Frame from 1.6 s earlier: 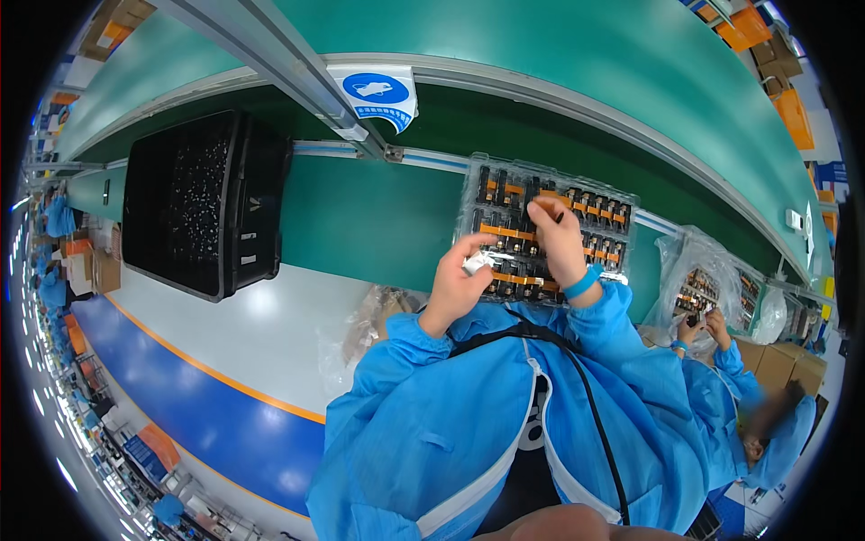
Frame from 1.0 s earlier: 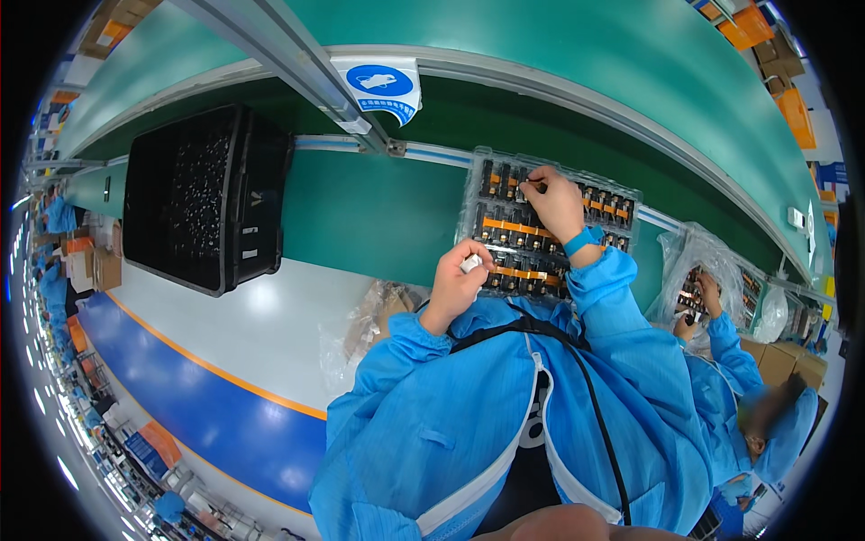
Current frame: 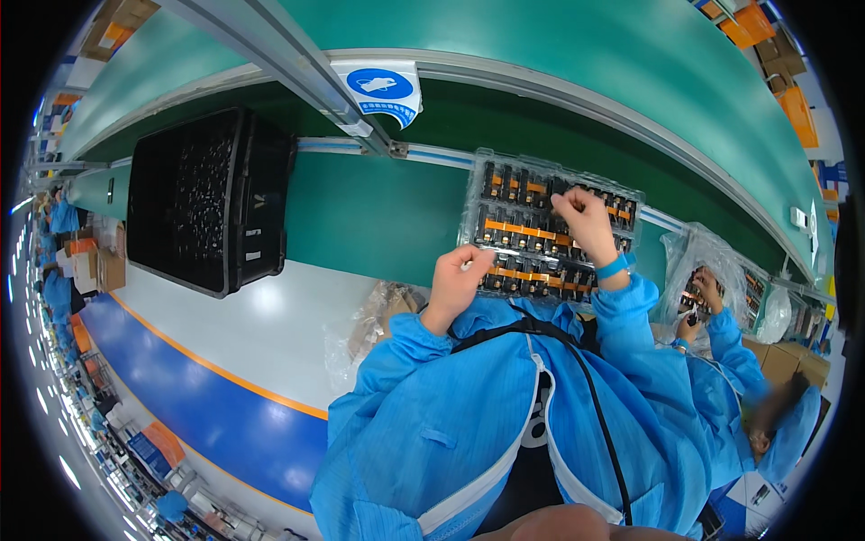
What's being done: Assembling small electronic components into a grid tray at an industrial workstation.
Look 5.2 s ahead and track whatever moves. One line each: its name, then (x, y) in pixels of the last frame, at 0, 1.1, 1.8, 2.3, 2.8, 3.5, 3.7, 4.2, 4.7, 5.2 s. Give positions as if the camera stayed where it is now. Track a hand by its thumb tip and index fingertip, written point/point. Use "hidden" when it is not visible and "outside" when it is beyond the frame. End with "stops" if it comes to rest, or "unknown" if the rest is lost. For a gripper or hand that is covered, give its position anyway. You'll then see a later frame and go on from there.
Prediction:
white backing paper scraps: (466, 265) hidden (496, 259) (487, 264) (488, 266) (490, 268) (490, 267) (494, 264) (494, 268) (485, 265)
black module with orange ribbon: (557, 193) (520, 256) (553, 199) (542, 189) stops
black module with orange ribbon: hidden hidden hidden hidden (579, 200) (578, 196) (584, 199) (590, 200) (517, 251) (501, 253)
left hand: (487, 268)/(489, 259) (505, 267)/(503, 249) (514, 259)/(507, 239) (506, 261)/(501, 246) (500, 260)/(507, 259) (512, 262)/(509, 258) (511, 262)/(510, 257) (520, 266)/(514, 254) (525, 284)/(517, 243) (512, 272)/(509, 243)
right hand: (555, 200)/(561, 211) (499, 264)/(513, 247) (548, 208)/(545, 195) (546, 189)/(552, 181) (587, 208)/(589, 197) (574, 202)/(594, 197) (581, 205)/(592, 204) (591, 206)/(598, 192) (526, 270)/(531, 257) (524, 271)/(528, 259)

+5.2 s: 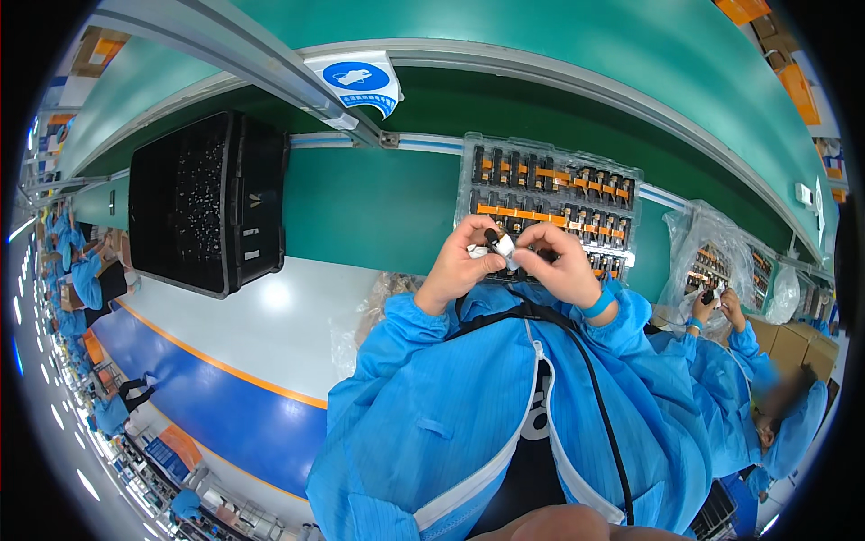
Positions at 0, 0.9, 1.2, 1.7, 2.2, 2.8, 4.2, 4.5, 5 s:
black module with orange ribbon: (493, 238) (489, 239) (502, 244) (504, 264) (496, 256) (501, 245) (584, 176) (586, 179) (576, 178)
left hand: (505, 257)/(501, 228) (497, 251)/(495, 232) (499, 254)/(498, 236) (490, 255)/(497, 247) (489, 261)/(489, 247) (495, 250)/(496, 241) stops
right hand: (518, 256)/(521, 243) (508, 247)/(518, 246) (507, 265)/(515, 269) (505, 248)/(499, 254) (512, 251)/(504, 257) (510, 264)/(518, 259) (581, 171)/(588, 178) (590, 175)/(595, 179) (579, 172)/(585, 172)

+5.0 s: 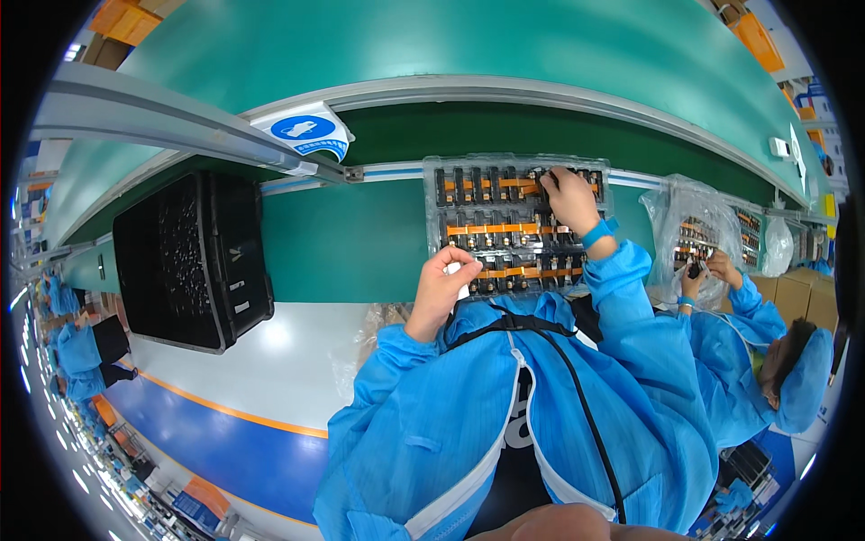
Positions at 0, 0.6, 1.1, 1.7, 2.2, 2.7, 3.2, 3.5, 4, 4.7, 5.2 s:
white backing paper scraps: (453, 269) (447, 270) (450, 266) (453, 264) (480, 260) (466, 270) (464, 268) (461, 268) (456, 268) (448, 268) (470, 263)
black module with orange ribbon: hidden (556, 185) (560, 181) (549, 181) (517, 232) (494, 252) (486, 251) (490, 248) (464, 234) (478, 251) (500, 247)
left hand: (479, 265)/(474, 265) (472, 263)/(457, 265) (475, 261)/(457, 266) (478, 259)/(461, 264) (509, 263)/(503, 243) (494, 273)/(494, 259) (486, 263)/(490, 257) (488, 260)/(490, 257) (464, 243)/(465, 237) (477, 261)/(473, 260) (491, 267)/(486, 260)
right hand: (544, 175)/(551, 173) (590, 178)/(579, 171) (555, 183)/(568, 181) (548, 189)/(557, 182) (505, 247)/(501, 225) (503, 268)/(509, 263) (497, 272)/(507, 273) (504, 268)/(513, 274) (491, 295)/(508, 297) (488, 271)/(487, 258) (503, 255)/(501, 255)

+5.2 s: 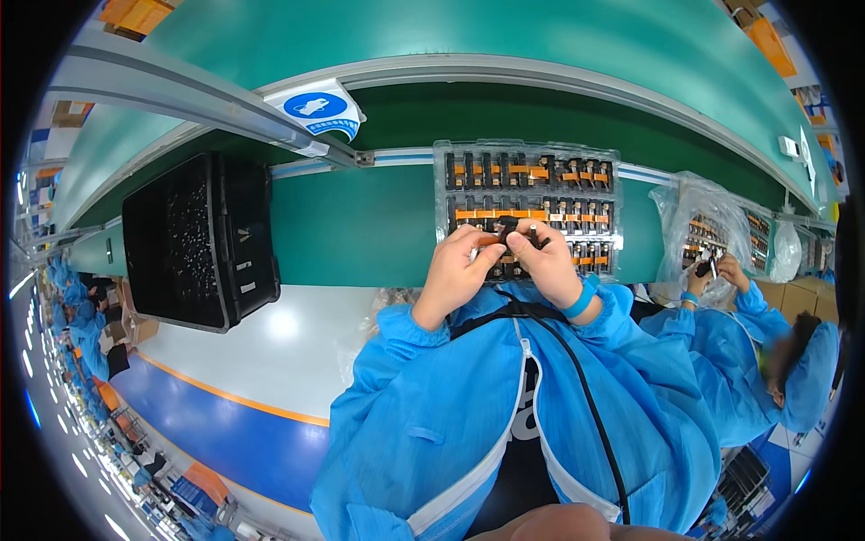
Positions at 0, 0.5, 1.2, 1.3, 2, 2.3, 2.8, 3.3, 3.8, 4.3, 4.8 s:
white backing paper scraps: (477, 245) (499, 241) (476, 255) (478, 255) (469, 255) (469, 255) (470, 254) (473, 253) (500, 241) (479, 249) (474, 251)
black module with orange ribbon: (508, 230) (541, 234) (569, 168) (570, 168) (566, 167) (568, 168) (565, 170) (565, 170) hidden hidden hidden
black module with orange ribbon: hidden hidden hidden hidden hidden hidden (589, 176) (588, 172) (536, 215) (523, 230) (517, 224)
left hand: (499, 249)/(494, 243) (490, 240)/(496, 250) (506, 257)/(492, 258) (507, 257)/(492, 259) (497, 254)/(488, 256) (495, 253)/(487, 256) (495, 258)/(490, 250) (487, 258)/(492, 248) (528, 245)/(521, 225) (501, 246)/(510, 229) (500, 246)/(507, 242)
right hand: (511, 238)/(509, 239) (533, 223)/(533, 227) (570, 165)/(572, 168) (569, 166)/(572, 169) (570, 163)/(576, 167) (568, 166)/(579, 168) (581, 171)/(585, 170) (579, 176)/(590, 172) (537, 218)/(538, 220) (519, 245)/(512, 215) (514, 243)/(524, 239)

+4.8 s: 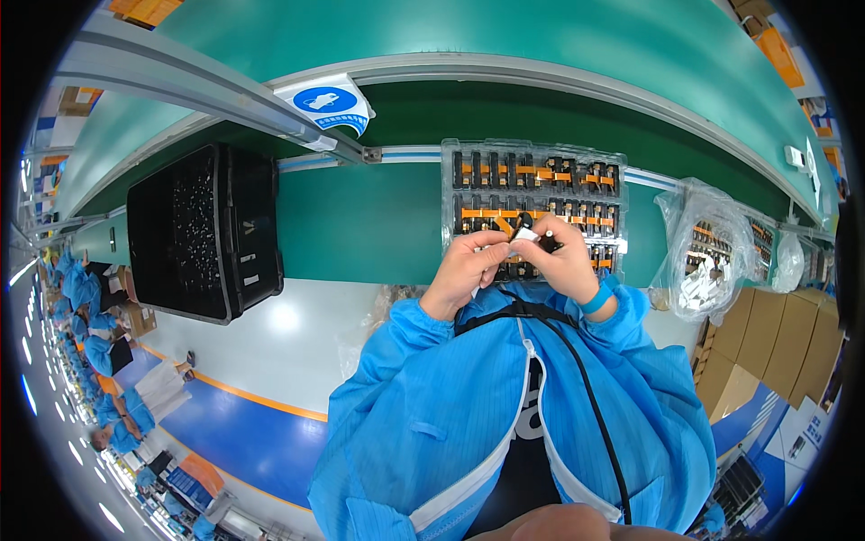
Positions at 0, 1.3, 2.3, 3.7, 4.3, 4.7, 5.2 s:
white backing paper scraps: (480, 252) (464, 283) (465, 245) (490, 249) (486, 252) (476, 277) (503, 245)
black module with orange ribbon: (523, 226) (476, 221) (529, 221) (589, 171) (590, 175) hidden hidden
black module with orange ribbon: hidden hidden hidden hidden (607, 183) (591, 173) (589, 172)
left hand: (506, 248)/(512, 244) (478, 233)/(485, 235) (481, 235)/(481, 233) (509, 247)/(511, 245) (485, 256)/(494, 244) (486, 252)/(492, 258) (525, 242)/(520, 238)
right hand: (519, 245)/(530, 241) (497, 235)/(486, 229) (517, 220)/(517, 224) (587, 174)/(598, 175) (602, 183)/(605, 178) (585, 177)/(591, 176) (584, 181)/(587, 169)

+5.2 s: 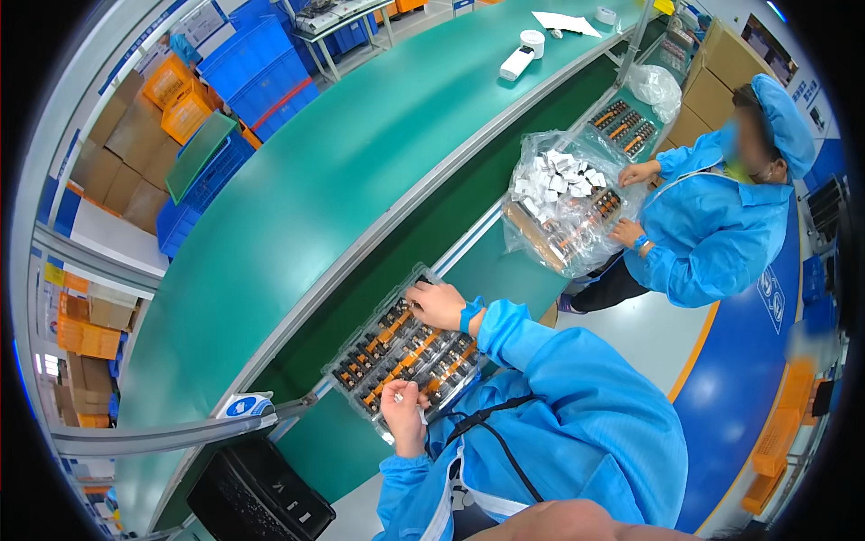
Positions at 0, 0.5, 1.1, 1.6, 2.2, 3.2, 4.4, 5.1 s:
white backing paper scraps: (400, 398) (433, 386) (422, 407) (426, 407) (420, 404) (428, 425) (436, 422) (432, 412)
black module with orange ribbon: (412, 298) (432, 363) (421, 385) (425, 388) (419, 385) (429, 390) (417, 394) (419, 382)
left hand: (413, 383)/(407, 384) (452, 374)/(446, 369) (435, 389)/(426, 384) (437, 393)/(432, 390) (430, 391)/(425, 385) (423, 401)/(433, 386) (428, 402)/(425, 396) (426, 392)/(424, 388)
right hand: (414, 307)/(410, 296) (438, 363)/(435, 355) (429, 344)/(424, 336) (408, 300)/(424, 293) (407, 310)/(410, 302) (432, 383)/(421, 377) (437, 390)/(431, 387) (433, 390)/(438, 383)

